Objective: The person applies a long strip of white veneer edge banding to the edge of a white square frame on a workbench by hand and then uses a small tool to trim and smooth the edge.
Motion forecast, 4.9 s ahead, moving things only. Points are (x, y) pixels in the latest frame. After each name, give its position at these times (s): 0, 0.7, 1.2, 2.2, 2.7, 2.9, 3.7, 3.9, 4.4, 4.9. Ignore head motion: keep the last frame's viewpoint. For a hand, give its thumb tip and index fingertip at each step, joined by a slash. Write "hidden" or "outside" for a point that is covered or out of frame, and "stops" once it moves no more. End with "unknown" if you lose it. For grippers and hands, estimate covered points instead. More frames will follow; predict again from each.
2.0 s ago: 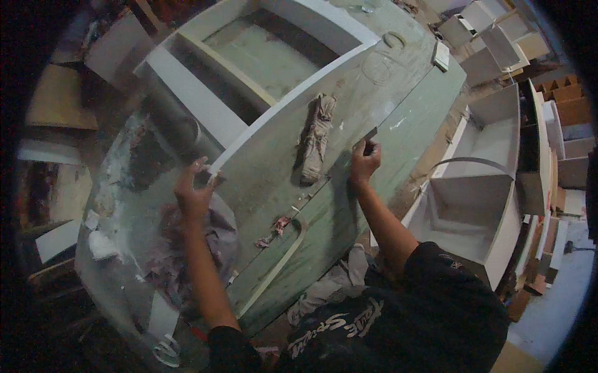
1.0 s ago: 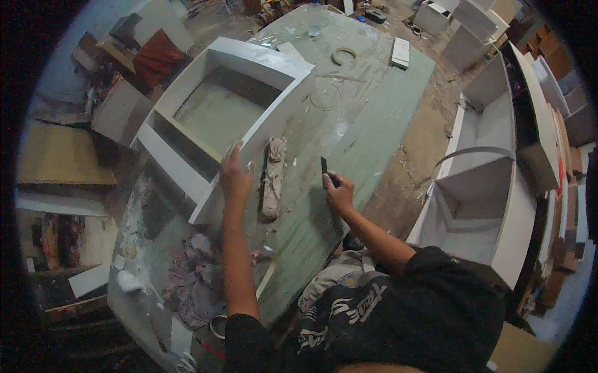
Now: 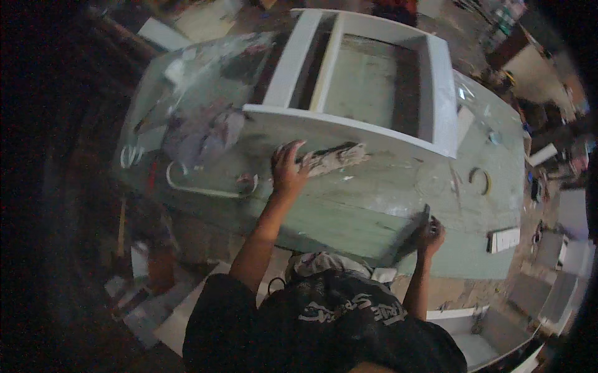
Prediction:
long white veneer edge strip: (207, 192) (194, 192) (159, 193) (449, 276) (476, 313) (514, 312) (547, 311) (548, 327) hidden hidden
left hand: (309, 158)/(301, 142) (260, 201)/(263, 191) (248, 201)/(250, 190) (243, 127)/(244, 118) (375, 181)/(371, 164) (451, 184)/(446, 167) (566, 206)/(571, 210) (565, 230)/(567, 239) (517, 300)/(522, 296) (540, 198)/(538, 206)
right hand: (427, 221)/(433, 217) (276, 200)/(274, 182) (276, 201)/(267, 198) (508, 288)/(513, 280) (477, 338)/(480, 338) (493, 346)/(495, 346) unknown

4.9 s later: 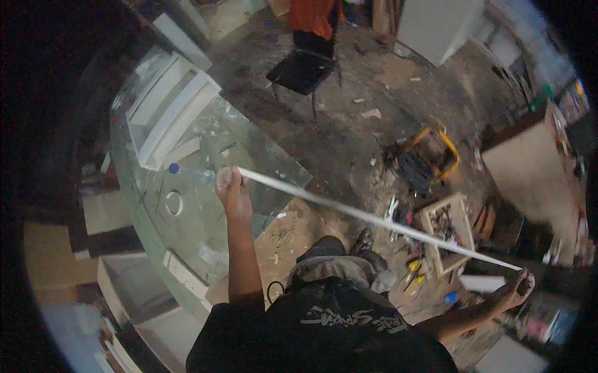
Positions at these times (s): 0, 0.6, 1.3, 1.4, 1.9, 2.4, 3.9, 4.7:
long white veneer edge strip: (374, 220) (315, 63) (228, 31) (218, 32) (192, 50) (189, 54) (191, 60) (184, 55)
left hand: (232, 174)/(225, 178) (237, 142)/(229, 146) (210, 125)/(207, 129) (212, 123)/(210, 127) (217, 95)/(216, 97) (222, 73)/(221, 77) (220, 84)/(224, 81) (213, 74)/(204, 74)
right hand: (521, 272)/(524, 275) outside outside outside (181, 33)/(183, 31) (173, 47)/(174, 45) (172, 48)/(172, 46) (167, 45)/(167, 42)

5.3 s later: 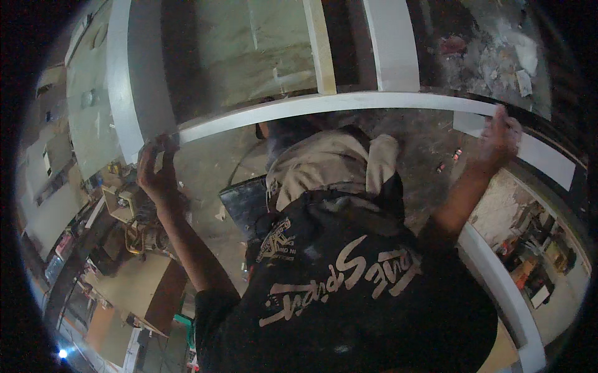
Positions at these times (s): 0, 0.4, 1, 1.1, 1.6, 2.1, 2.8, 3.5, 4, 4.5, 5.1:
long white veneer edge strip: (322, 103) (315, 105) (315, 105) (316, 104) (311, 103) (309, 103) (311, 103) (317, 103) (325, 118) (299, 91) (285, 118)
left hand: (169, 148)/(162, 135) (195, 140)/(188, 122) (208, 135)/(205, 115) (219, 132)/(217, 110) (252, 125)/(252, 100) (266, 123)/(268, 93) (289, 122)/(289, 91) (168, 147)/(158, 130) (164, 146)/(157, 130) (149, 156)/(147, 149) (137, 160)/(131, 153)
right hand: (494, 109)/(501, 118) (466, 101)/(472, 108) (471, 105)/(478, 111) (469, 107)/(475, 111) (366, 114)/(374, 86) (363, 108)/(354, 100) (372, 101)/(380, 82) (467, 108)/(471, 112) (589, 175)/(577, 139) (509, 115)/(508, 117) (468, 112)/(472, 117)

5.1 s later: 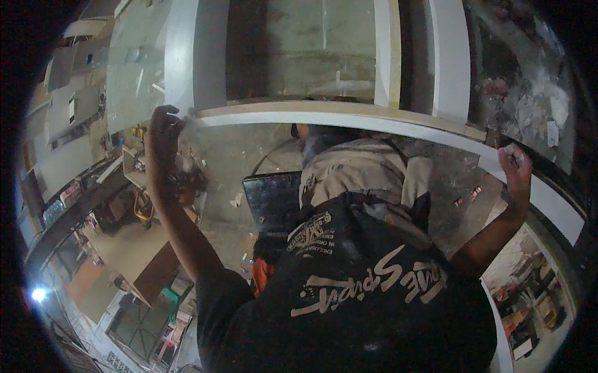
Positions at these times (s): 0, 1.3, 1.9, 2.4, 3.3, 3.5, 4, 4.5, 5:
long white veneer edge strip: (346, 120) (362, 111) (355, 111) (358, 110) (340, 110) (399, 114) (365, 111) stops
left hand: (179, 124)/(175, 116) (240, 126)/(234, 104) (274, 117)/(272, 100) (320, 119)/(327, 99) (314, 117)/(320, 94) (325, 114)/(335, 93) (330, 115)/(333, 93) (324, 115)/(324, 95) (349, 125)/(355, 95)
right hand: (501, 152)/(503, 157) (472, 131)/(489, 114) (397, 127)/(402, 108) (396, 128)/(404, 112) (350, 119)/(351, 102) (345, 118)/(347, 100) (389, 256)/(391, 226) (390, 290)/(392, 243) (483, 142)/(487, 140)

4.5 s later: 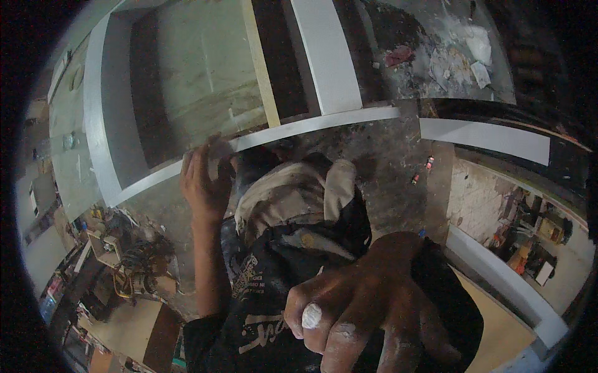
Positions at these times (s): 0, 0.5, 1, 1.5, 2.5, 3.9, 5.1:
left hand: (225, 156)/(215, 138) (248, 157)/(238, 129) (301, 134)/(311, 104) (305, 136)/(316, 103) (303, 136)/(318, 93) (314, 135)/(325, 102) (366, 110)/(373, 82)
right hand: (298, 308)/(261, 267) (396, 115)/(403, 112) (404, 110)/(401, 112) (415, 120)/(412, 128) (403, 113)/(420, 111) (359, 129)/(352, 116) (399, 107)/(396, 109)

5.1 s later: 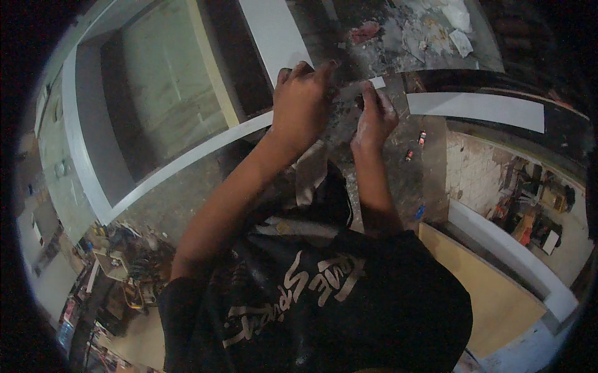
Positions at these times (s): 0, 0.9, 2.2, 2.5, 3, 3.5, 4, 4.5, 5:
long white veneer edge strip: (234, 133) (219, 143) (207, 154) (204, 158) (207, 164) (194, 162) (178, 167) (178, 169) (192, 161)
left hand: (330, 94)/(332, 63) (342, 116)/(347, 85) (114, 225)/(108, 216) (117, 223)/(104, 212) (113, 217)/(104, 209) (111, 215)/(104, 216) (107, 220)/(99, 222) (111, 210)/(102, 213) (117, 212)/(106, 197)
right hand: (368, 85)/(366, 88) (368, 95)/(376, 81) (367, 100)/(356, 87) (367, 100)/(362, 87) (299, 122)/(317, 79) (148, 206)/(135, 195) (150, 205)/(139, 197) (142, 210)/(133, 201) (135, 215)/(131, 208)

